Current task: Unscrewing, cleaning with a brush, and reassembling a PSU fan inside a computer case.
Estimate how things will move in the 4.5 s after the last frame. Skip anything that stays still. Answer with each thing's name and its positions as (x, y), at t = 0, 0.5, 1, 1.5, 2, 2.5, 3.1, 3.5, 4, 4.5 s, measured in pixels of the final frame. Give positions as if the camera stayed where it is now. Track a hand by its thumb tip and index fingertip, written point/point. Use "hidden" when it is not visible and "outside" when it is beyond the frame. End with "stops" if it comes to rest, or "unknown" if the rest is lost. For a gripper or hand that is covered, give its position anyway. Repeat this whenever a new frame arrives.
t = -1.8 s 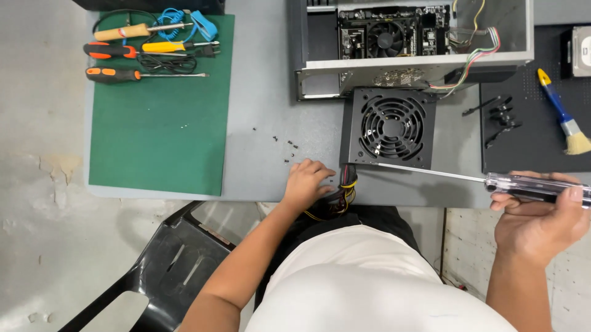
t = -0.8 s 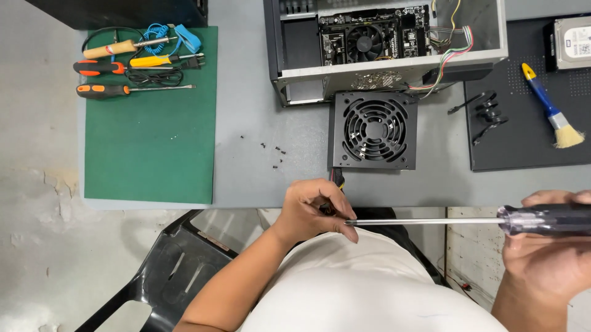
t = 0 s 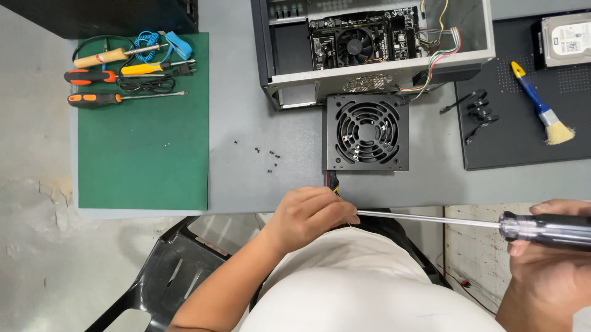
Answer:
long screwdriver with clear dark handle: (513, 227) (525, 201) (530, 190) (520, 182) (496, 166) (472, 168) (467, 178) (465, 185) (458, 184) (477, 185)
small black screw: (356, 213) (384, 178) (403, 169) (403, 169) (403, 170) (403, 176) (401, 180) stops
left hand: (354, 207)/(349, 215) (368, 195)/(366, 145) (360, 167)/(363, 132) (360, 168)/(363, 133) (360, 168)/(363, 135) (358, 177)/(359, 147) stops
right hand: outside/(574, 210) outside (577, 192)/(577, 181) (534, 180)/(567, 163) (509, 171)/(520, 136) (494, 178)/(497, 147) (494, 188)/(488, 160) (467, 196)/(502, 162) (481, 198)/(483, 170) (488, 197)/(525, 164)

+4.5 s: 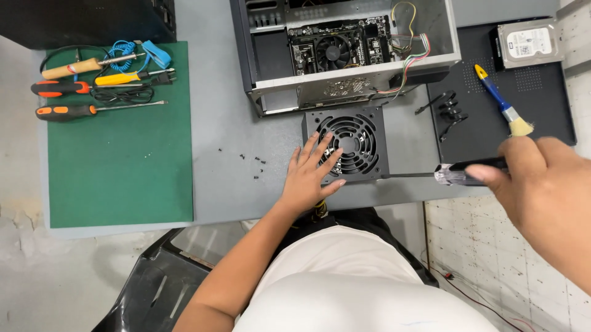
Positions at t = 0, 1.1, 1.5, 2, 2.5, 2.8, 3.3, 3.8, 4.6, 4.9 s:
long screwdriver with clear dark handle: (456, 173) (450, 186) (463, 197) (458, 182) (489, 164) (482, 168) (475, 171) (472, 160) (442, 151) (417, 148)
small black screw: hidden hidden hidden (242, 155) (278, 172) (309, 188) (323, 193) (325, 193) (321, 181) (314, 181)
left hand: (344, 180)/(342, 149) (338, 179)/(336, 150) (242, 188)/(237, 176) (246, 160)/(238, 160) (254, 164)/(255, 164) (307, 191)/(304, 184) (320, 202)/(315, 192) (322, 199)/(318, 190) (315, 185)/(313, 163) (316, 185)/(318, 173)
right hand: (467, 183)/(496, 151) (465, 204)/(474, 176) (474, 215)/(466, 193) (429, 184)/(439, 179) (491, 148)/(478, 151) (527, 158)/(493, 158) (515, 156)/(479, 160) (508, 133)/(472, 148) (443, 134)/(428, 143) (409, 135)/(401, 144)

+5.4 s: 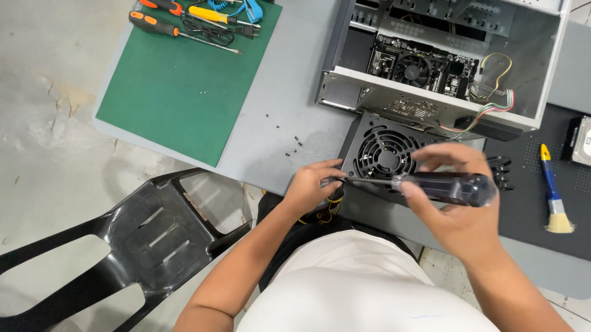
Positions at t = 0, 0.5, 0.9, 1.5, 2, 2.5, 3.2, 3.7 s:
long screwdriver with clear dark handle: (429, 186) (383, 178) (387, 177) (382, 178) (389, 179) (389, 188) (376, 173) (400, 178)
left hand: (339, 184)/(344, 175) (333, 181)/(343, 174) (343, 190)/(350, 174) (397, 202)/(390, 126) (393, 203)/(403, 116) (388, 198)/(419, 123) (386, 191)/(417, 129) (395, 194)/(436, 124)
right hand: (405, 185)/(428, 156) (426, 181)/(404, 166) (382, 181)/(420, 171) (389, 191)/(395, 160) (375, 200)/(413, 174) (383, 208)/(395, 170) (360, 179)/(382, 161) (396, 197)/(402, 159)

